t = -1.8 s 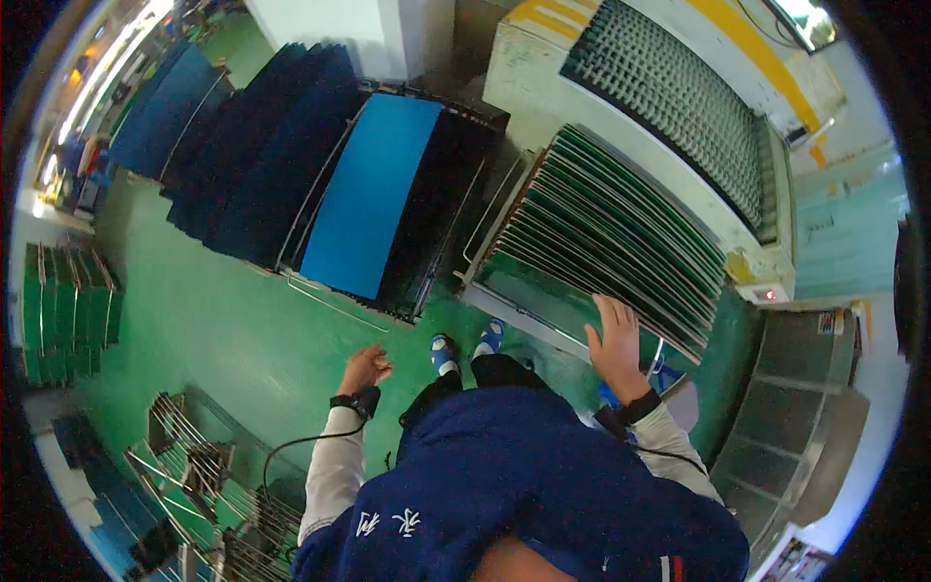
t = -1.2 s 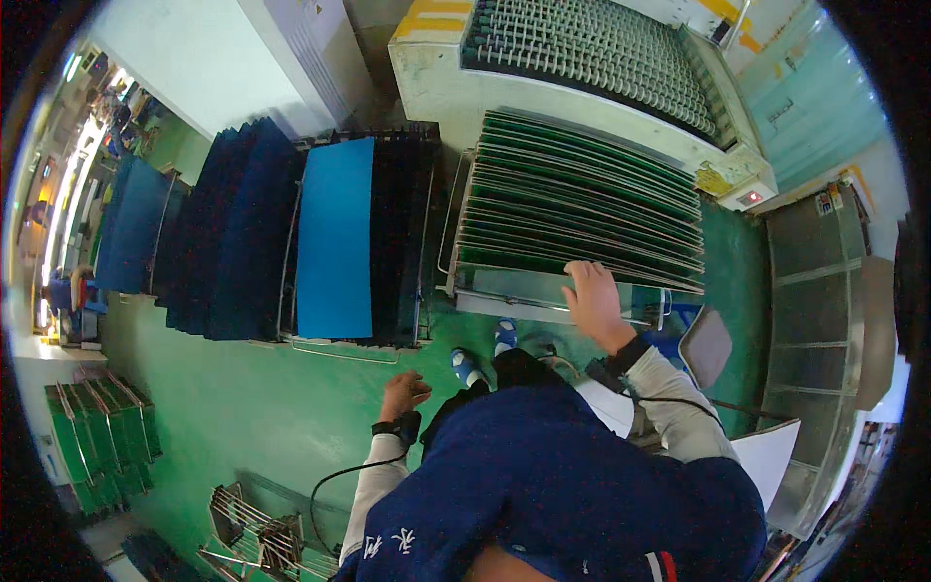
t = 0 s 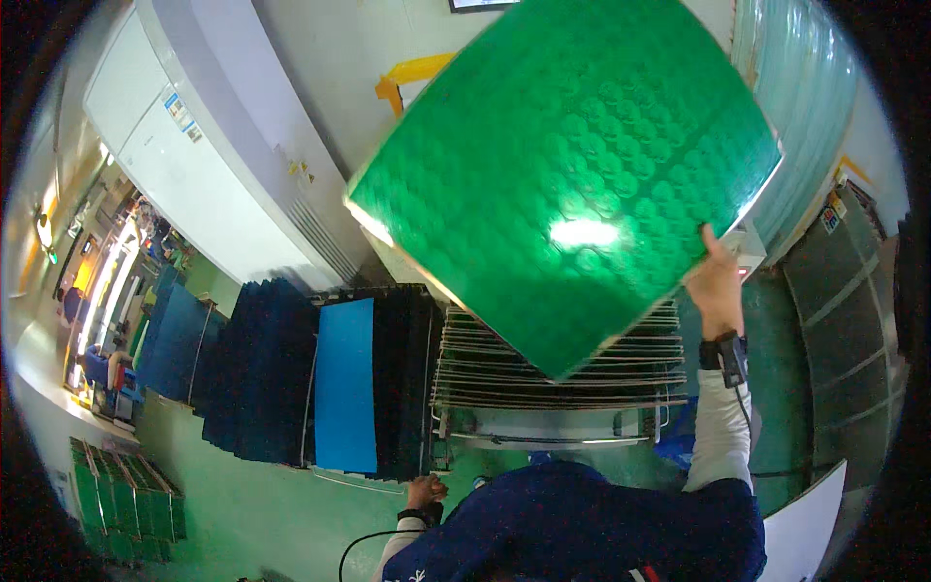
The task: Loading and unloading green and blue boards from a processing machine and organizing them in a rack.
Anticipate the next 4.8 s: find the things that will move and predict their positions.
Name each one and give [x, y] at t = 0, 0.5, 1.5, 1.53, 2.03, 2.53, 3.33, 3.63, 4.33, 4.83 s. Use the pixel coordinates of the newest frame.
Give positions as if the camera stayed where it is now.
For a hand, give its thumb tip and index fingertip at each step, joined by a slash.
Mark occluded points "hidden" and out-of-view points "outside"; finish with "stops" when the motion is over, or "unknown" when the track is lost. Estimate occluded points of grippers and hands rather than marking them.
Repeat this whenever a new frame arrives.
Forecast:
green circuit board: [570, 172] [566, 197] [559, 195] [560, 195] [554, 136] stops
green circuit board: hidden hidden hidden hidden [563, 285] [559, 282] [553, 265] [544, 202] [562, 226] [570, 271]
left hand: [436, 479]/[437, 480] [439, 517]/[431, 514] [452, 504]/[451, 504] [453, 503]/[451, 503] [448, 499]/[449, 502] [445, 505]/[451, 510] [445, 504]/[449, 509] [445, 479]/[449, 485] [460, 460]/[462, 464] [452, 459]/[456, 467]
right hand: [700, 237]/[687, 222] [605, 230]/[607, 235] [585, 245]/[578, 254] [587, 244]/[579, 253] [581, 245]/[572, 258] [542, 279]/[560, 284] [564, 265]/[570, 257] [629, 185]/[632, 177] [640, 305]/[640, 296] [613, 343]/[612, 339]

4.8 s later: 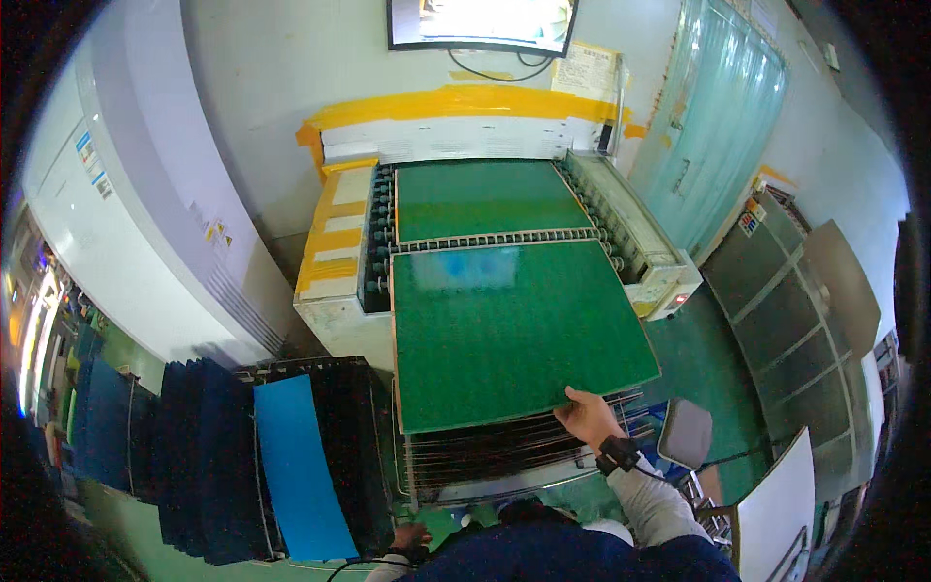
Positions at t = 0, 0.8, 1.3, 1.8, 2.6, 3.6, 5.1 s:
green circuit board: [516, 327] [510, 303] [511, 295] [499, 279] [482, 271] [483, 196] [483, 196]
green circuit board: hidden hidden hidden hidden hidden [504, 342] [573, 177]
left hand: [420, 522]/[426, 527] [418, 522]/[421, 522] [428, 534]/[423, 534] [451, 530]/[441, 525] [398, 508]/[393, 512] [483, 431]/[450, 409] [485, 427]/[452, 408]
right hand: [570, 392]/[568, 388] [564, 354]/[562, 355] [561, 345]/[559, 350] [544, 333]/[538, 342] [535, 318]/[528, 327] [498, 351]/[512, 345] [675, 211]/[670, 214]

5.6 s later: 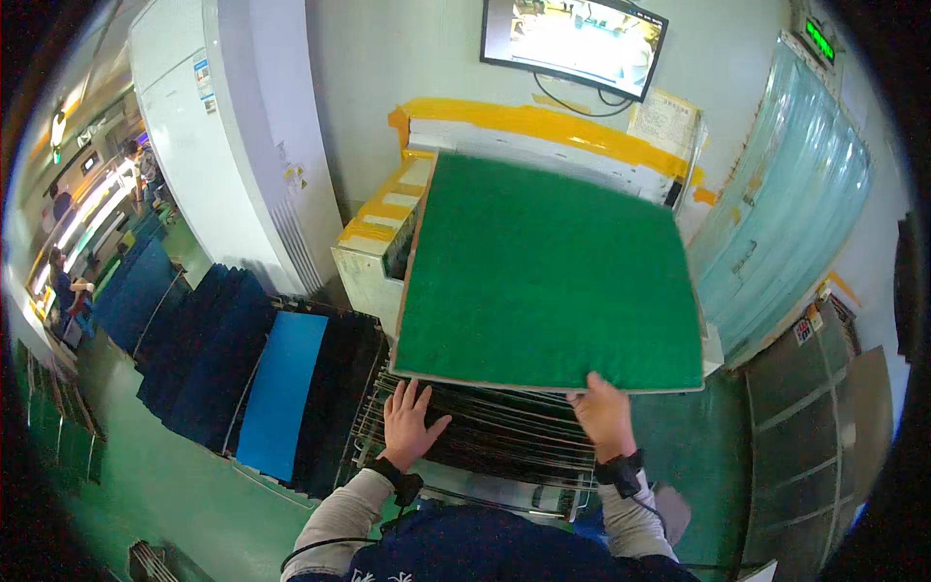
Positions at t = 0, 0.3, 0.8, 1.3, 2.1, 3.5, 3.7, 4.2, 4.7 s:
green circuit board: [550, 276] [516, 342] [530, 339] [574, 328] [681, 314] [677, 300] [671, 300] [734, 306] [734, 306]
left hand: [446, 417]/[426, 389] [444, 424]/[434, 403] [444, 419]/[428, 392] [448, 407]/[447, 396] [444, 369]/[453, 370] [441, 324]/[446, 330] [436, 324]/[442, 331] [460, 410]/[459, 378] [457, 421]/[454, 392]
right hand: [596, 374]/[589, 372] [539, 413]/[533, 412] [530, 411]/[526, 414] [523, 398]/[512, 405] [675, 406]/[671, 408] [674, 397]/[666, 399] [671, 395]/[665, 397] [677, 395]/[668, 401] [672, 393]/[662, 395]

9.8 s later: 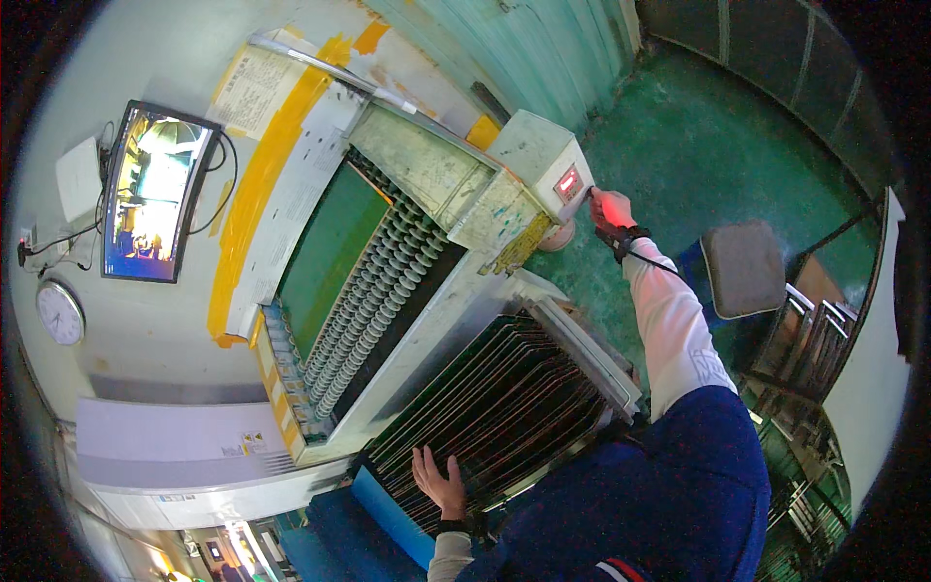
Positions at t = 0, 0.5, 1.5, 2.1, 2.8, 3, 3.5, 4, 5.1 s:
left hand: [452, 460]/[426, 448] [452, 460]/[426, 449] [452, 459]/[425, 448] [451, 459]/[425, 448] [451, 459]/[425, 448] [451, 460]/[426, 448] [452, 460]/[425, 448] [453, 458]/[427, 447] [439, 491]/[409, 487]
right hand: [591, 186]/[592, 195] [591, 187]/[588, 194] [591, 186]/[590, 192] [591, 187]/[589, 192] [592, 185]/[588, 192] [591, 186]/[590, 193] [591, 187]/[590, 194] [575, 218]/[585, 230] [438, 370]/[441, 359]

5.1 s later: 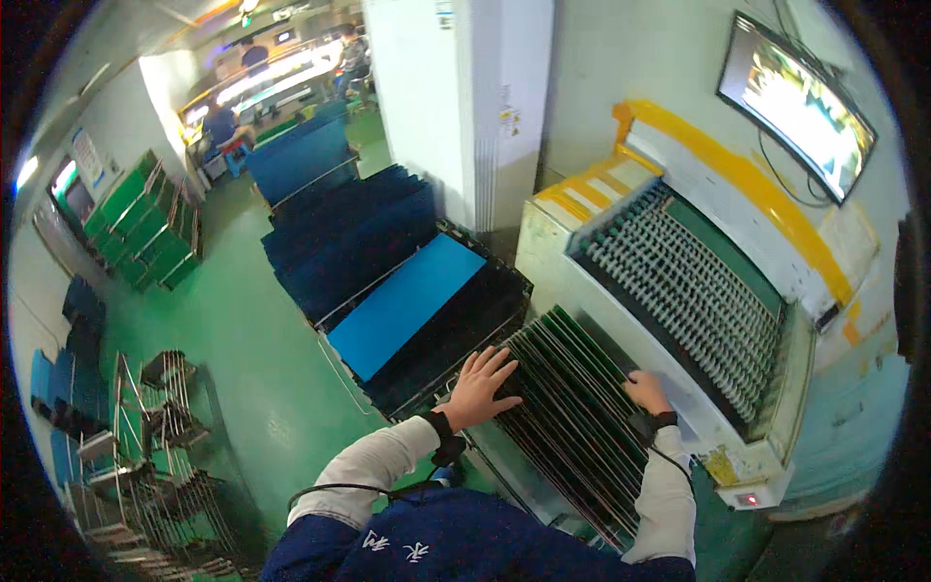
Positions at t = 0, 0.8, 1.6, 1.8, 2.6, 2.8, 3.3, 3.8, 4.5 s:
green circuit board: [618, 375] [774, 279] [701, 302] [695, 296] [702, 288] [704, 288] [711, 281] stops
left hand: [520, 400]/[518, 361] [535, 410]/[545, 371] [531, 404]/[539, 365] stops
right hand: [624, 385]/[630, 385] [836, 362]/[838, 351] [714, 356]/[707, 356] [697, 349]/[683, 355] [680, 334]/[699, 318] [681, 335]/[700, 319] [663, 337]/[661, 331] [616, 393]/[619, 399] [624, 389]/[630, 401]

